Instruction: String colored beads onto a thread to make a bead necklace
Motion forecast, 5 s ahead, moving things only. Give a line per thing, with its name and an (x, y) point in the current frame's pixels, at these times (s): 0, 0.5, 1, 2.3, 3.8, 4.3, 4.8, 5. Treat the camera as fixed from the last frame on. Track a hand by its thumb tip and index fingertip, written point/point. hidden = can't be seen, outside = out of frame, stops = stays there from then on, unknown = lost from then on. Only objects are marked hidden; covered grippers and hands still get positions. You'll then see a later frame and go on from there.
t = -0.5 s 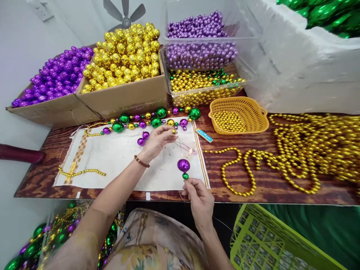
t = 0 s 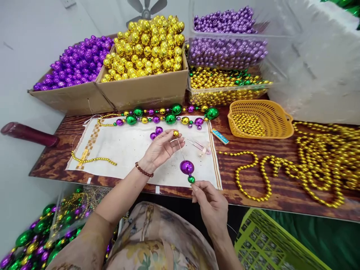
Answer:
long needle with white thread: (183, 156) (183, 159) (184, 155) hidden hidden (227, 169) (220, 162) (217, 169)
small green bead: (191, 179) (190, 179) (184, 169) hidden hidden (113, 148) stops
large purple bead: (187, 167) (186, 168) (183, 159) hidden hidden (118, 149) stops
small gold bead: (176, 133) (177, 136) (185, 151) (122, 149) hidden (124, 152) stops
extra-large green bead: hidden hidden hidden hidden outside (251, 137) (211, 141) (209, 138)
left hand: (175, 132)/(176, 132) (176, 135)/(175, 134) (187, 148)/(189, 147) (121, 150)/(125, 150) outside (252, 158)/(264, 118) (214, 155)/(217, 129) (213, 150)/(214, 127)
right hand: (194, 184)/(192, 190) (192, 187)/(190, 193) (185, 175)/(183, 178) outside unknown

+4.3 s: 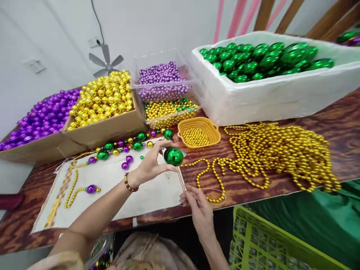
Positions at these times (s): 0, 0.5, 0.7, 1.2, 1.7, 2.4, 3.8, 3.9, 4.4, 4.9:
long needle with white thread: (181, 181) (173, 177) (172, 184) (162, 183) (160, 182) (168, 188) (156, 171) (154, 172) (158, 181) (159, 184)
extra-large green bead: (173, 156) (144, 165) (141, 164) (135, 157) (133, 156) (141, 176) (154, 180) (152, 183) (152, 195) (155, 199)
left hand: (179, 171)/(176, 142) (156, 175)/(151, 155) (153, 172)/(149, 154) (139, 157)/(141, 146) (136, 155)/(140, 145) (156, 186)/(152, 164) (143, 167)/(146, 165) (142, 168)/(144, 167) (153, 150)/(157, 149) (146, 159)/(149, 159)
right hand: (188, 192)/(184, 187) (174, 196)/(172, 191) (173, 201)/(170, 197) (168, 206)/(163, 202) (166, 204)/(161, 200) (164, 196)/(160, 195) (161, 191)/(162, 195) (159, 194)/(161, 197) (161, 205)/(163, 209) (164, 210)/(165, 215)

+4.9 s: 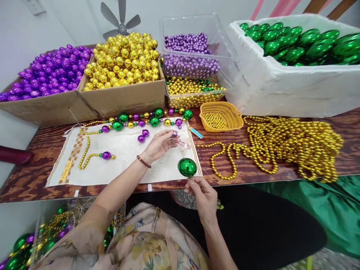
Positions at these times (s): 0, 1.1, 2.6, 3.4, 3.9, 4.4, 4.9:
long needle with white thread: (184, 157) (180, 160) (185, 147) (225, 143) (204, 142) (188, 142) (177, 134)
extra-large green bead: (187, 167) (185, 171) (166, 164) (131, 154) (116, 150) stops
small lilac bead: (175, 133) (169, 140) hidden hidden (125, 150) stops
left hand: (174, 132)/(176, 133) (168, 140)/(171, 137) (177, 156)/(178, 162) (128, 151)/(124, 153) (130, 108)/(131, 108) (141, 73)/(139, 71) (168, 121)/(164, 112)
right hand: (189, 179)/(188, 183) (189, 183)/(189, 188) (182, 145)/(179, 146) (223, 139)/(223, 140) unknown

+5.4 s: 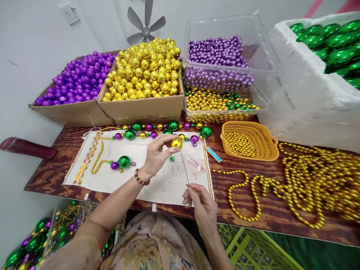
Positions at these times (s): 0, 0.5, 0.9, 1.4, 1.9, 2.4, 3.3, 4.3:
long needle with white thread: (185, 168) (181, 167) (183, 167) (184, 166) (199, 168) (186, 172) (184, 163) (184, 166)
large gold bead: (177, 144) (176, 141) (181, 151) (185, 161) (201, 174) (189, 178) stops
small green bead: (172, 159) (172, 159) (172, 159) (173, 159) (173, 159) (173, 149) (186, 168) (185, 170)
large purple bead: (157, 146) (157, 146) (157, 146) (157, 146) (157, 146) (157, 146) (157, 147) (174, 147)
left hand: (181, 148)/(179, 138) (176, 140)/(176, 134) (182, 153)/(180, 143) (187, 165)/(187, 154) (171, 161)/(175, 160) (172, 146)/(176, 146) (165, 150)/(164, 149) (174, 147)/(175, 141)
right hand: (190, 188)/(186, 187) (186, 187)/(183, 187) (185, 183)/(182, 185) (186, 181)/(182, 183) (198, 187)/(197, 185) (193, 189)/(191, 188) (191, 186)/(189, 186) (192, 189)/(189, 190)

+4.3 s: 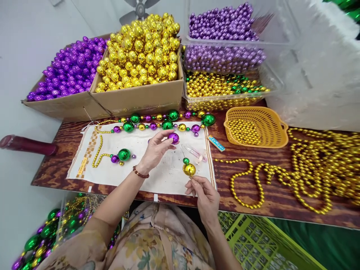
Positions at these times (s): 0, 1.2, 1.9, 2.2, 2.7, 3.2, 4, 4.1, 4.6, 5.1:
long needle with white thread: (184, 157) (178, 155) (183, 158) (181, 159) (179, 159) (177, 155) (198, 158) (201, 157) (205, 156) (205, 153)
large gold bead: (189, 170) (184, 170) (185, 170) (183, 172) (181, 171) (180, 166) (203, 169) (205, 168) (209, 170) (210, 169)
small green bead: (186, 161) (181, 162) (184, 163) (182, 165) (180, 164) (177, 157) (200, 163) (202, 162) (206, 163) (206, 160)
large purple bead: (174, 138) (169, 133) (178, 147) (175, 149) (174, 148) (173, 146) (200, 153) (203, 152) (207, 153) (207, 148)
left hand: (173, 138)/(174, 132) (166, 131)/(168, 128) (178, 151)/(176, 139) (178, 153)/(174, 140) (180, 154)/(174, 140) (175, 146)/(173, 139) (207, 107)/(208, 105) (211, 92)/(215, 93) (204, 91)/(210, 92) (215, 101)/(214, 102)
right hand: (193, 180)/(190, 180) (187, 179)/(185, 180) (187, 177)/(183, 180) (187, 179)/(183, 182) (183, 178)/(180, 180) (181, 176)/(179, 174) (206, 172)/(202, 177) (209, 172)/(203, 177) (214, 174)/(208, 180) (213, 174)/(208, 180)

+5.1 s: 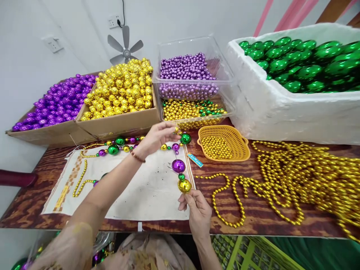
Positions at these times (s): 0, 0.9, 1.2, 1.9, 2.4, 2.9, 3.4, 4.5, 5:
long needle with white thread: (180, 170) (167, 171) (165, 171) (165, 172) (163, 173) (162, 171) (178, 175) (195, 174) hidden
large gold bead: (185, 186) (173, 186) (171, 185) (171, 185) (169, 185) (165, 182) (157, 193) (124, 179) hidden
small green bead: (182, 177) (169, 176) (167, 176) (167, 176) (166, 177) (163, 174) (163, 187) hidden hidden
large purple bead: (178, 166) (165, 166) (163, 165) (163, 167) (161, 167) (158, 164) (170, 181) (141, 175) hidden
small gold bead: (177, 130) (153, 149) (154, 152) (152, 151) (151, 153) (155, 157) (177, 174) (150, 171) (138, 178)
left hand: (177, 125)/(178, 126) (151, 147)/(158, 148) (153, 149)/(157, 149) (152, 147)/(157, 149) (150, 149)/(155, 150) (154, 154)/(158, 154) (177, 171)/(181, 176) (152, 176)/(154, 177) (138, 180)/(139, 179)
right hand: (187, 192)/(184, 198) (176, 194)/(175, 201) (174, 193)/(174, 199) (174, 192)/(173, 199) (172, 192)/(171, 199) (165, 189)/(166, 196) (182, 174)/(183, 172) (200, 167)/(202, 170) unknown

